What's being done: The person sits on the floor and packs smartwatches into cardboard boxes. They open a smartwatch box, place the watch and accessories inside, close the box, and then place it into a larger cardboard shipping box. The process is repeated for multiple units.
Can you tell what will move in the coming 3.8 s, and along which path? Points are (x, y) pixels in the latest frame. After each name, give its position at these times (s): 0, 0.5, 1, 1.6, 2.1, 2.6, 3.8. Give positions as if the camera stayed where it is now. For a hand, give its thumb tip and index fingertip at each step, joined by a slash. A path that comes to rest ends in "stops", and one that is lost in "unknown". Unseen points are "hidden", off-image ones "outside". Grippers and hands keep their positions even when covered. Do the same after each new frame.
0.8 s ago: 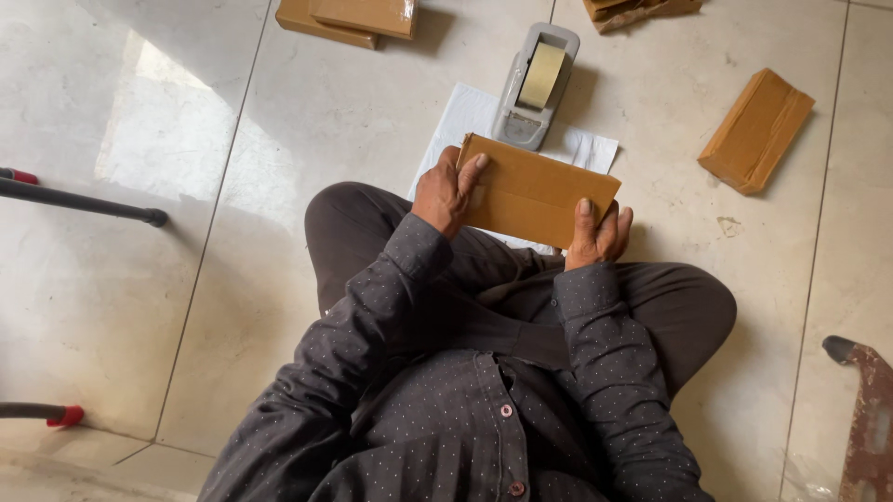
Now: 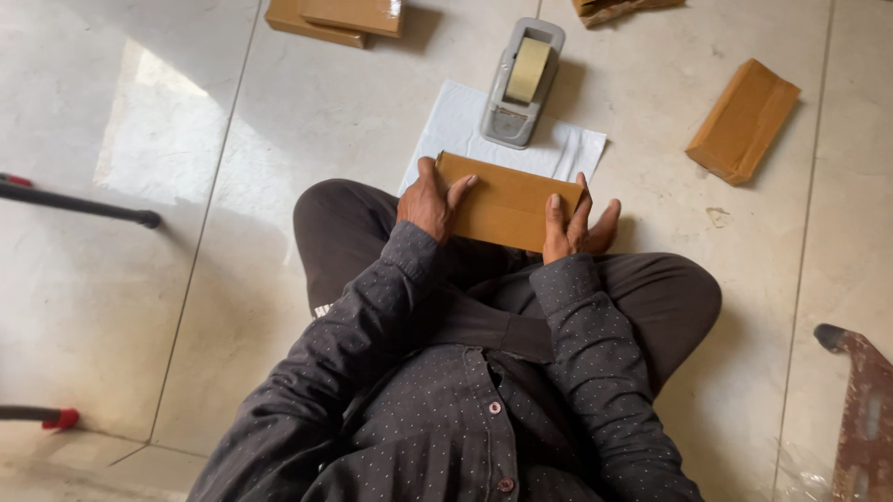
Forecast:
taped brown cardboard box: (508, 204) (503, 221) (507, 241) (463, 196) (465, 133) hidden (289, 30)
left hand: (474, 175)/(433, 165) (463, 175)/(449, 176) (469, 179)/(456, 194) (471, 221)/(476, 216) (444, 177)/(447, 173) unknown
right hand: (558, 196)/(597, 178) (562, 192)/(565, 196) (572, 206)/(569, 209) (465, 288)/(491, 248) (543, 193)/(528, 188) (487, 186)/(483, 192) (500, 145)/(522, 124)

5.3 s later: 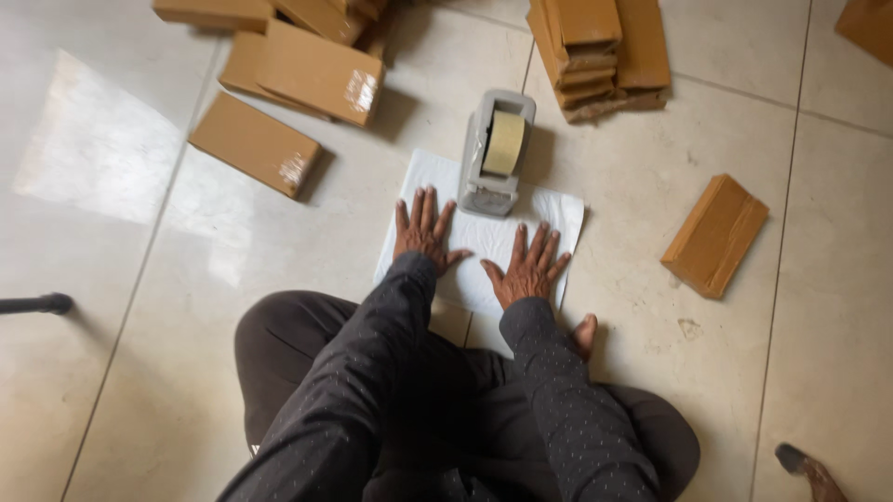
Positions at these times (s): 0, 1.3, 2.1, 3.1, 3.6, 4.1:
left hand: (473, 255)/(450, 203) (480, 274)/(460, 218) (471, 207)/(474, 181) (501, 254)/(467, 202) (487, 225)/(472, 202) (485, 224)/(471, 202)
right hand: (484, 263)/(523, 229) (483, 267)/(537, 234) (630, 256)/(590, 213) (507, 249)/(524, 218) (539, 237)/(526, 215) (533, 236)/(521, 216)

